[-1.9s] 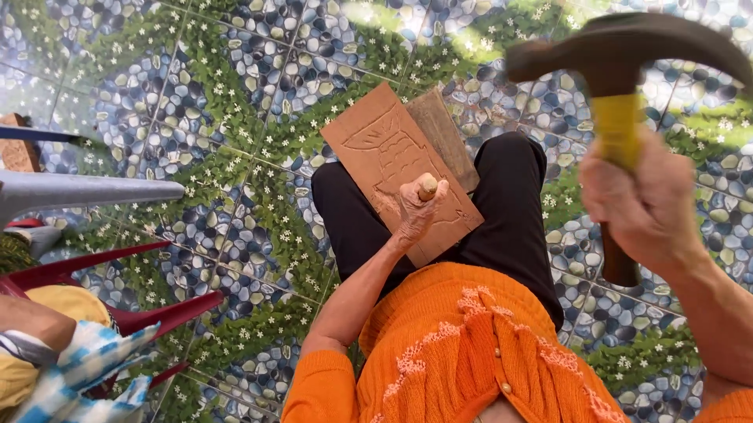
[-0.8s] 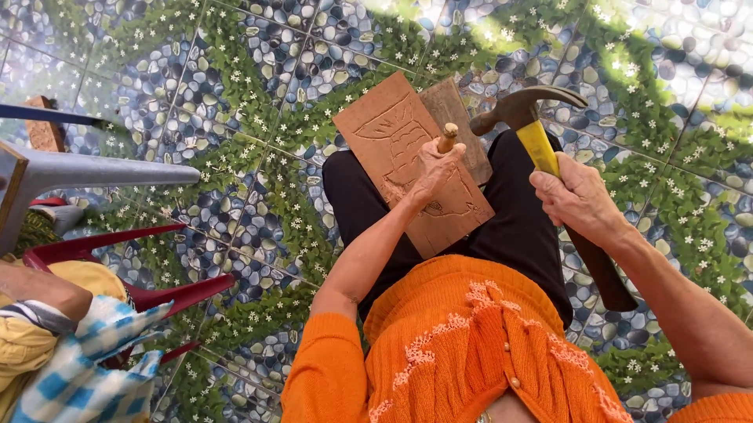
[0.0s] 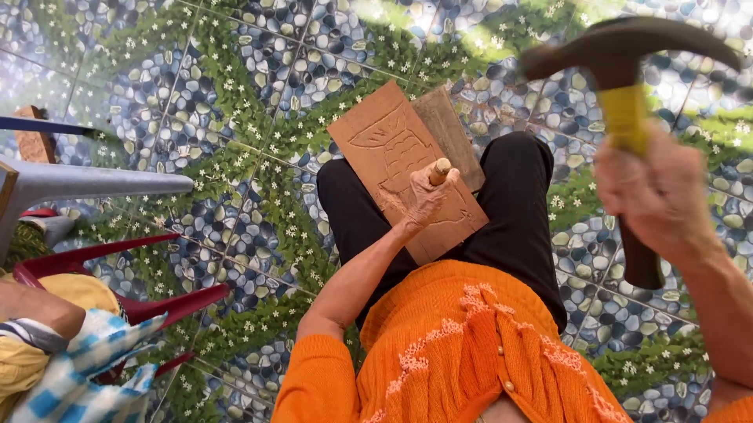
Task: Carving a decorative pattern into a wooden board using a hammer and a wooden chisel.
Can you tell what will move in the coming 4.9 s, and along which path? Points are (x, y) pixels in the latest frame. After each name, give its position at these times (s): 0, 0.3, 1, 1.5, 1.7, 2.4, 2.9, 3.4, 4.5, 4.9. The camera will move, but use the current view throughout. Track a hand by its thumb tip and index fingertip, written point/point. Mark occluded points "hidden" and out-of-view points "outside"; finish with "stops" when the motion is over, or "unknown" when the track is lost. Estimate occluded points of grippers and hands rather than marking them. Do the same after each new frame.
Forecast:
claw hammer with yellow and black handle: (625, 123) (518, 172) (559, 166) (522, 175) (538, 160) (631, 107) (583, 136) (578, 154) (526, 166) (576, 147)
wooden-handled chisel: (435, 179) (439, 181) (441, 150) (434, 180) (436, 182) (440, 180) (444, 162) (443, 171) (441, 177) (451, 154)
left hand: (456, 171)/(437, 186) (458, 174)/(443, 187) (455, 153)/(444, 160) (458, 174)/(446, 184) (457, 174)/(439, 187) (459, 174)/(446, 184) (459, 163)/(445, 172) (462, 166)/(450, 179) (459, 172)/(447, 183) (461, 158)/(456, 165)
right hand: (609, 150)/(604, 176) (517, 197)/(536, 203) (552, 188)/(562, 203) (520, 192)/(529, 209) (540, 185)/(541, 195) (605, 130)/(598, 152) (570, 161)/(572, 171) (567, 176)/(570, 189) (525, 185)/(545, 197) (563, 171)/(566, 182)

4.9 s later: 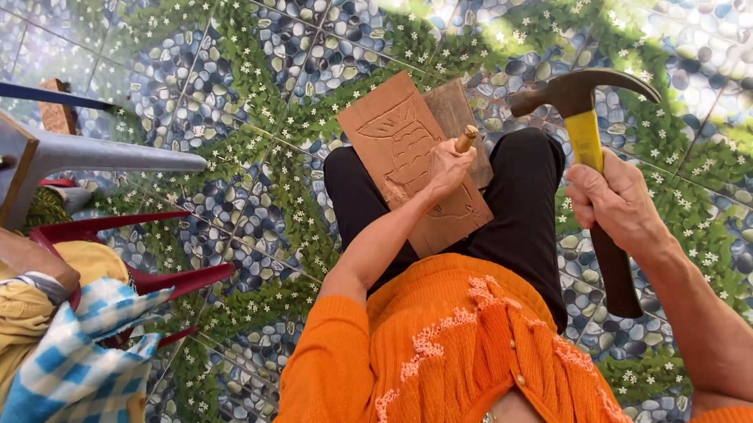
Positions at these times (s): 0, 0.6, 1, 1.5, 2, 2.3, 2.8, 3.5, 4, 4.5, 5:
claw hammer with yellow and black handle: (587, 145) (634, 140) (555, 147) (548, 146) (599, 151) (593, 151) (591, 155) (615, 124) (627, 118) (565, 144) (576, 158)
wooden-handled chisel: (460, 147) (445, 167) (445, 165) (451, 160) (436, 147) (420, 160) (426, 164) (442, 163) (442, 164) (443, 160) (431, 154)
left hand: (471, 151)/(465, 158) (463, 162)/(449, 173) (463, 158)/(447, 172) (467, 157)/(454, 168) (454, 143)/(441, 158) (440, 149)/(422, 165) (450, 154)/(426, 170) (461, 157)/(443, 172) (461, 161)/(451, 171) (461, 161)/(452, 169) (452, 151)/(432, 162)
right hand: (571, 169)/(574, 180) (606, 163)/(603, 174) (553, 174)/(548, 179) (543, 169)/(544, 175) (587, 171)/(590, 185) (580, 173)/(585, 187) (577, 178)/(580, 191) (590, 143)/(581, 163) (602, 136)/(593, 156) (554, 162)/(553, 176) (562, 177)/(569, 192)

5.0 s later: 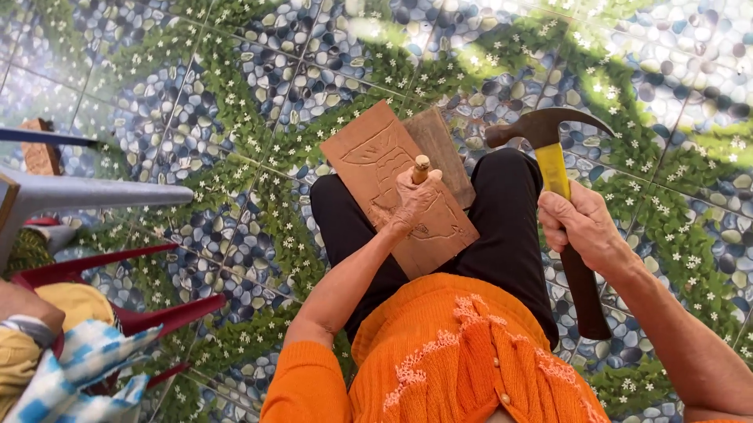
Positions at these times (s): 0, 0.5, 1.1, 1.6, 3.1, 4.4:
claw hammer with yellow and black handle: (555, 176) (544, 178) (572, 164) (592, 123) (563, 165) (603, 151)
wooden-handled chisel: (418, 176) (421, 187) (429, 191) (430, 189) (416, 184) (428, 193)
left hand: (437, 172)/(418, 184) (442, 180)/(422, 194) (447, 181)/(438, 196) (448, 180)/(438, 195) (440, 174)/(417, 190) (449, 184)/(434, 198)
right hand: (544, 196)/(552, 209) (535, 199)/(537, 209) (550, 179)/(549, 193) (565, 147)/(568, 165) (551, 186)/(557, 199) (580, 180)/(581, 197)

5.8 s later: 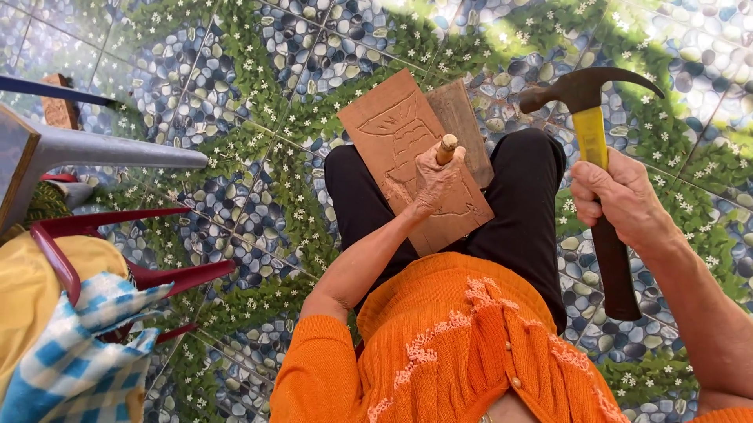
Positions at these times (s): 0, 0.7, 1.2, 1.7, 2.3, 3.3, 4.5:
claw hammer with yellow and black handle: (592, 143) (613, 133) (574, 136) (543, 161) (533, 206) (521, 199) (565, 178)
wooden-handled chisel: (441, 157) (442, 173) (440, 177) (440, 166) (399, 162) (408, 162) (426, 177)
left hand: (462, 149)/(445, 166) (464, 163)/(457, 173) (462, 166)/(451, 179) (462, 159)/(441, 177) (399, 119)/(391, 141) (437, 148)/(426, 164) (453, 166)/(438, 180)
right hand: (577, 166)/(582, 177) (589, 165)/(592, 182) (567, 167)/(562, 178) (536, 185)/(548, 193) (523, 217)/(525, 226) (512, 210)/(517, 220) (543, 187)/(543, 204)

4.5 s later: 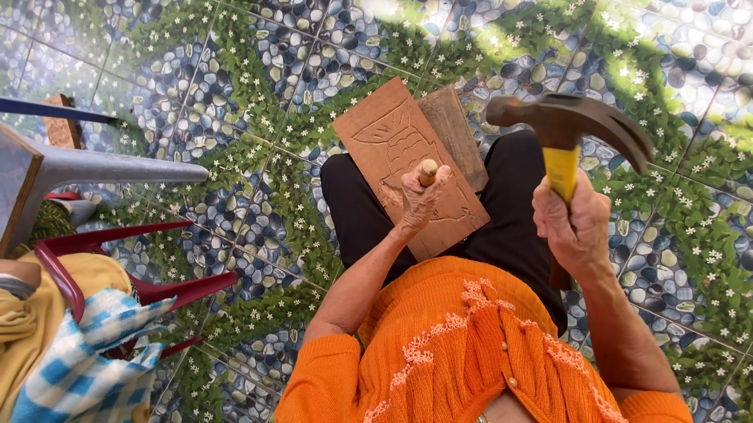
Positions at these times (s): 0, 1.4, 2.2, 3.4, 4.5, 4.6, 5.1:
claw hammer with yellow and black handle: (561, 177) (554, 185) (526, 166) (567, 186) (590, 196) (590, 198) (585, 202)
wooden-handled chisel: (425, 180) (434, 169) (438, 176) (443, 151) (453, 146) (454, 143) (407, 174)
left hand: (451, 168)/(437, 183) (455, 160)/(436, 175) (460, 169)/(441, 183) (462, 152)/(447, 162) (464, 148)/(458, 154) (465, 145)/(457, 152) (427, 161)/(413, 178)
right hand: (540, 187)/(540, 204) (540, 203)/(544, 213) (522, 189)/(532, 197) (553, 204)/(563, 216) (571, 208)/(577, 221) (572, 209)/(575, 219) (569, 215)/(572, 226)

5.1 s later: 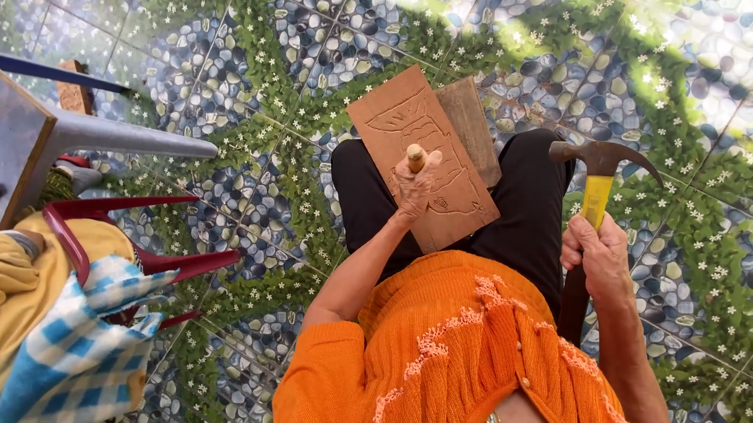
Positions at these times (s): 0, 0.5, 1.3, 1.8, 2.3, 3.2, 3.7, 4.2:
claw hammer with yellow and black handle: (594, 204) (586, 202) (576, 201) (582, 189) (605, 197) (569, 207) (553, 202) (553, 198)
wooden-handled chisel: (415, 166) (426, 176) (432, 180) (440, 187) (441, 186) (469, 150) (419, 164) (429, 165)
left hand: (437, 154)/(421, 170) (449, 165)/(429, 181) (457, 170)/(431, 186) (462, 176)/(447, 191) (463, 177)/(449, 192) (485, 156)/(477, 159) (442, 155)/(432, 167) (456, 160)/(442, 172)
right hand: (576, 217)/(579, 228) (568, 215)/(569, 227) (557, 218)/(552, 231) (565, 205)/(561, 223) (575, 207)/(567, 228) (553, 217)/(548, 234) (536, 213)/(535, 229) (537, 208)/(536, 230)

